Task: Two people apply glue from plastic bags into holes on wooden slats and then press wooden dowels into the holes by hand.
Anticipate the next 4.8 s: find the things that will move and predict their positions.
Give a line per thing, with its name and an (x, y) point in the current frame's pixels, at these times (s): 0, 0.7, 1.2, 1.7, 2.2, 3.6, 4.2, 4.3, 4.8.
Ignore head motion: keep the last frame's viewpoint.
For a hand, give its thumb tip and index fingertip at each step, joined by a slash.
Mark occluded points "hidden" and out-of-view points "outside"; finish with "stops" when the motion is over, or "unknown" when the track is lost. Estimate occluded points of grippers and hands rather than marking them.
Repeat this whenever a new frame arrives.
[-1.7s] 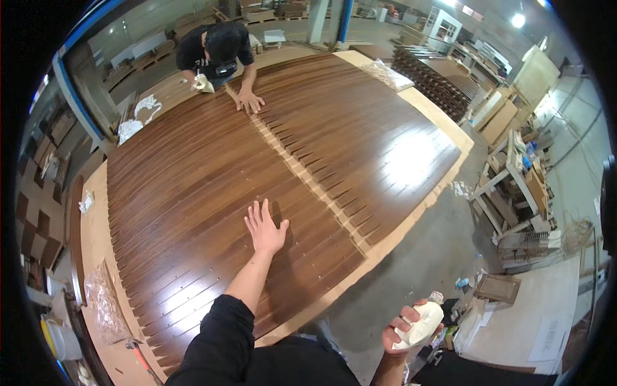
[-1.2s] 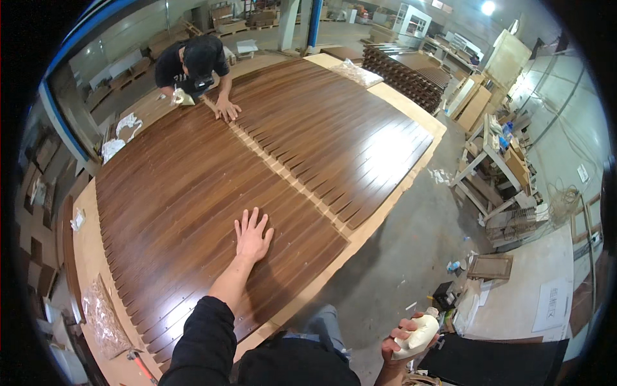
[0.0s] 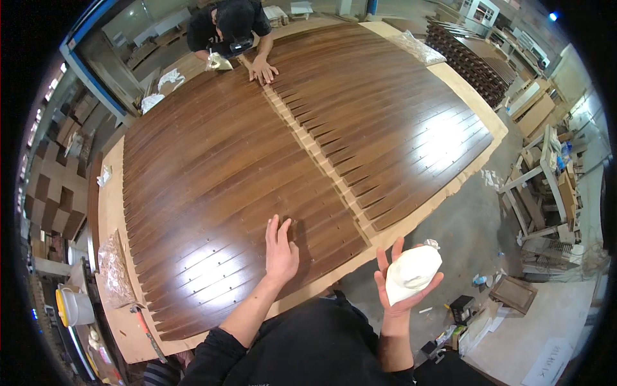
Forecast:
plastic bag of cream-colored glue: (413, 271) (390, 257) (386, 256) (391, 255) (377, 241) (374, 225) (362, 211) (362, 211) (367, 204)
left hand: (301, 246)/(290, 219) (256, 216)/(248, 201) stops
right hand: (443, 274)/(421, 243) (389, 253)/(398, 242) (381, 253)/(390, 242) (385, 250)/(396, 240) (371, 238)/(381, 228) (366, 221)/(376, 210) (355, 208)/(364, 198) (354, 209)/(363, 199) (362, 199)/(372, 187)

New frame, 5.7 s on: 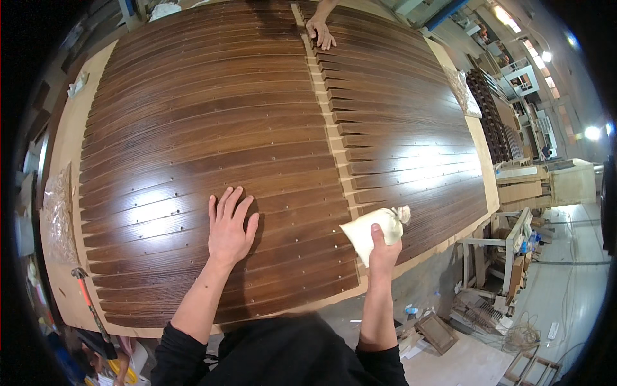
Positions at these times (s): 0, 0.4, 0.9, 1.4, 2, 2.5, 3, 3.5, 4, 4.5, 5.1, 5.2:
plastic bag of cream-colored glue: (373, 231) (366, 218) (361, 217) (366, 204) (357, 203) (358, 188) (352, 186) (358, 175) (350, 172) (399, 240) (404, 281) (407, 277)
right hand: (370, 225)/(380, 215) (362, 212)/(373, 202) (355, 213)/(367, 203) (364, 197)/(374, 190) (353, 197)/(364, 188) (354, 180)/(365, 172) (349, 178)/(358, 171) (358, 165)/(366, 160) (349, 162)/(357, 156) (423, 238)/(406, 210) (426, 287)/(413, 256) (427, 283)/(414, 251)

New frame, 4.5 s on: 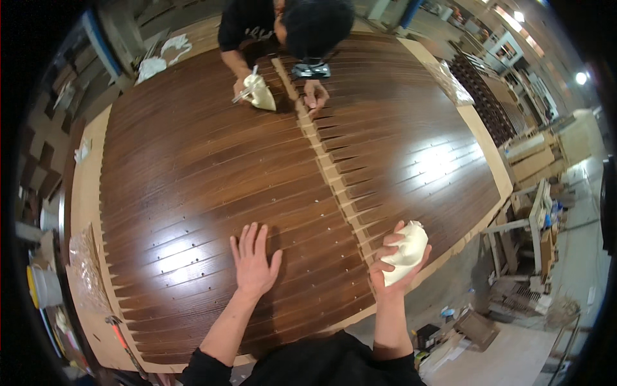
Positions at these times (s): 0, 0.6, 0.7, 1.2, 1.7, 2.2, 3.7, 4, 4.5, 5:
plastic bag of cream-colored glue: (405, 253) (418, 291) (419, 287) (405, 259) (374, 204) (344, 184) (333, 169) (342, 161) (331, 155) (362, 178)
left hand: (278, 252)/(264, 226) (302, 214)/(295, 182) (291, 209)/(283, 179) (312, 227)/(311, 192) (274, 186)/(261, 168) (277, 185)/(264, 167) unknown
right hand: (430, 246)/(406, 223) (441, 293)/(422, 265) (441, 289)/(422, 261) (432, 258)/(403, 233) (391, 195)/(377, 188) (341, 177)/(347, 168) (328, 162)/(337, 155) (340, 149)/(346, 147) (327, 145)/(333, 141) (373, 164)/(370, 165)

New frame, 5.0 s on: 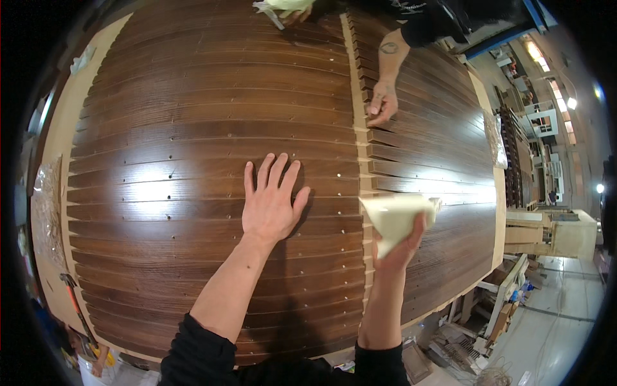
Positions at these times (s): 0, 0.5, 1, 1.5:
plastic bag of cream-colored glue: (397, 217) (369, 346) (379, 351) (281, 369)
left hand: (305, 190)/(295, 162) (298, 182)/(297, 157) (355, 382)/(353, 356) outside/(260, 369)
right hand: (418, 212)/(409, 205) (389, 342)/(378, 335) (403, 362)/(396, 334) (315, 375)/(296, 334)

